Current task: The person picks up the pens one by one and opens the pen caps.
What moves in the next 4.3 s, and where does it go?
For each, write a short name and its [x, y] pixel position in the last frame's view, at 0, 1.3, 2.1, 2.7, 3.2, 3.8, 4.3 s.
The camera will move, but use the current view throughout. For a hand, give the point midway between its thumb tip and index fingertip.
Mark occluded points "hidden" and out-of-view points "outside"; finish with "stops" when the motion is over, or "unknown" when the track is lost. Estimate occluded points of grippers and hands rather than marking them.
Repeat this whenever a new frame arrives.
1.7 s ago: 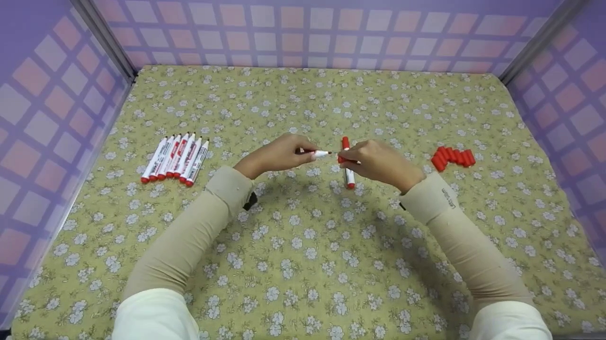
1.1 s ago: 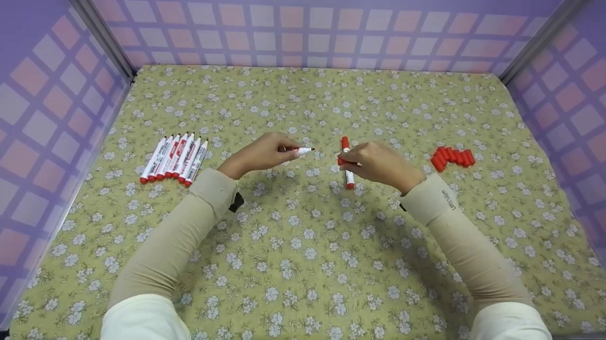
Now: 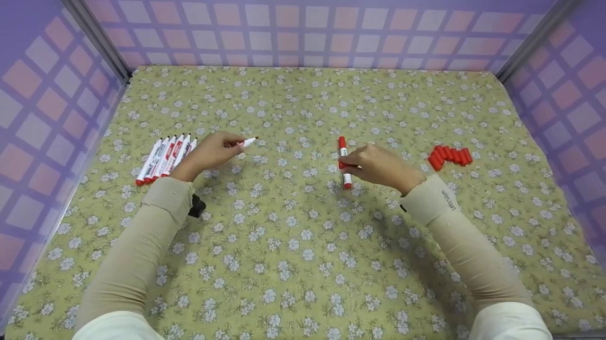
white marker with red label: [239, 145] [157, 141] [142, 155] [140, 161] [141, 163] [137, 169] [133, 175]
red marker cap: [343, 164] [345, 167] [346, 169] [346, 170] [347, 170] [357, 165] [371, 152]
left hand: [243, 141] [160, 135] [139, 150] [140, 153] [140, 153] [146, 143] [175, 134]
right hand: [337, 166] [340, 168] [341, 171] [342, 172] [342, 173] [349, 166] [364, 153]

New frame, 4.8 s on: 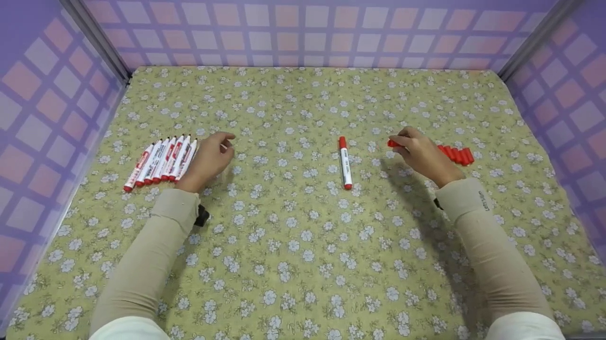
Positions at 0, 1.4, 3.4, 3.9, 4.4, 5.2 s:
red marker cap: hidden [469, 141] hidden [477, 159] stops
white marker with red end: [346, 166] [346, 166] [342, 167] [339, 166] [338, 165] [325, 156]

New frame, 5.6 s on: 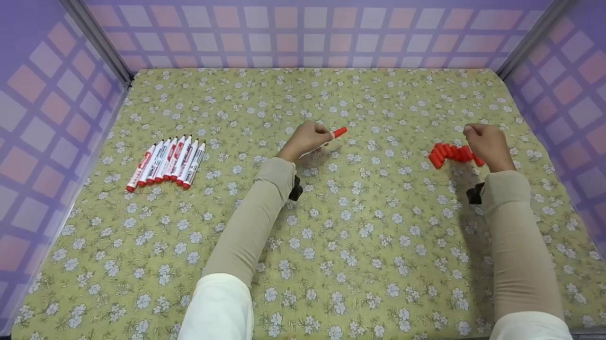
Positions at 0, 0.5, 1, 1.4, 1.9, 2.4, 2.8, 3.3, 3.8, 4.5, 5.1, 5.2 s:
white marker with red end: [319, 144] [312, 132] [311, 130] [317, 135] [321, 144] [322, 149] [324, 154] [325, 156] [324, 157] [324, 159] [321, 156] [320, 156]
red marker cap: [340, 132] [332, 129] [330, 129] [336, 135] [341, 144] [337, 151] stops
left hand: [329, 135] [321, 129] [319, 129] [324, 135] [331, 144] [330, 149] [331, 155] [330, 156] [329, 159] [330, 159] [327, 157] [326, 157]
right hand: [459, 121] [425, 112] [380, 118] [351, 131] [332, 142] [330, 151] [334, 156] stops

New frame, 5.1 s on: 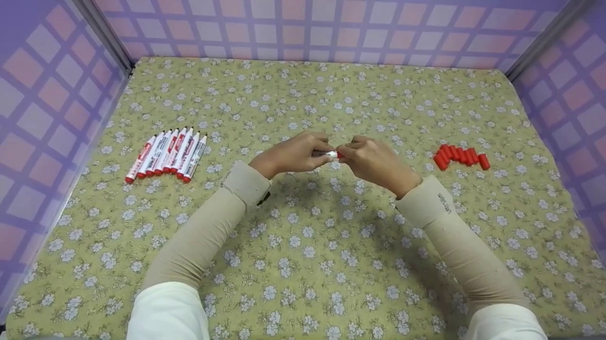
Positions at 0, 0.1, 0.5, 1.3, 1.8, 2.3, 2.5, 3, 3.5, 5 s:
white marker with red end: [326, 154] [325, 154] [317, 153] [298, 147] [283, 141] [259, 134] [248, 132] [218, 126] [189, 128] [138, 145]
left hand: [332, 155] [330, 155] [320, 155] [302, 147] [287, 140] [263, 132] [252, 128] [222, 120] [192, 120] [137, 139]

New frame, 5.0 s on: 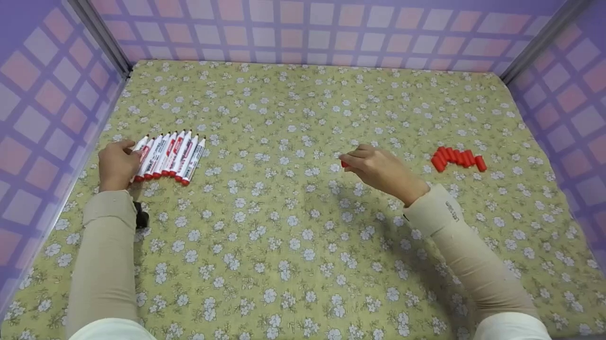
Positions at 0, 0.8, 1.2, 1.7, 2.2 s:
white marker with red end: [136, 148] [134, 154] [136, 153] [131, 161] [126, 169]
red marker cap: [345, 163] [347, 163] [349, 161] [356, 153] hidden
right hand: [338, 161] [341, 162] [343, 159] [352, 151] unknown

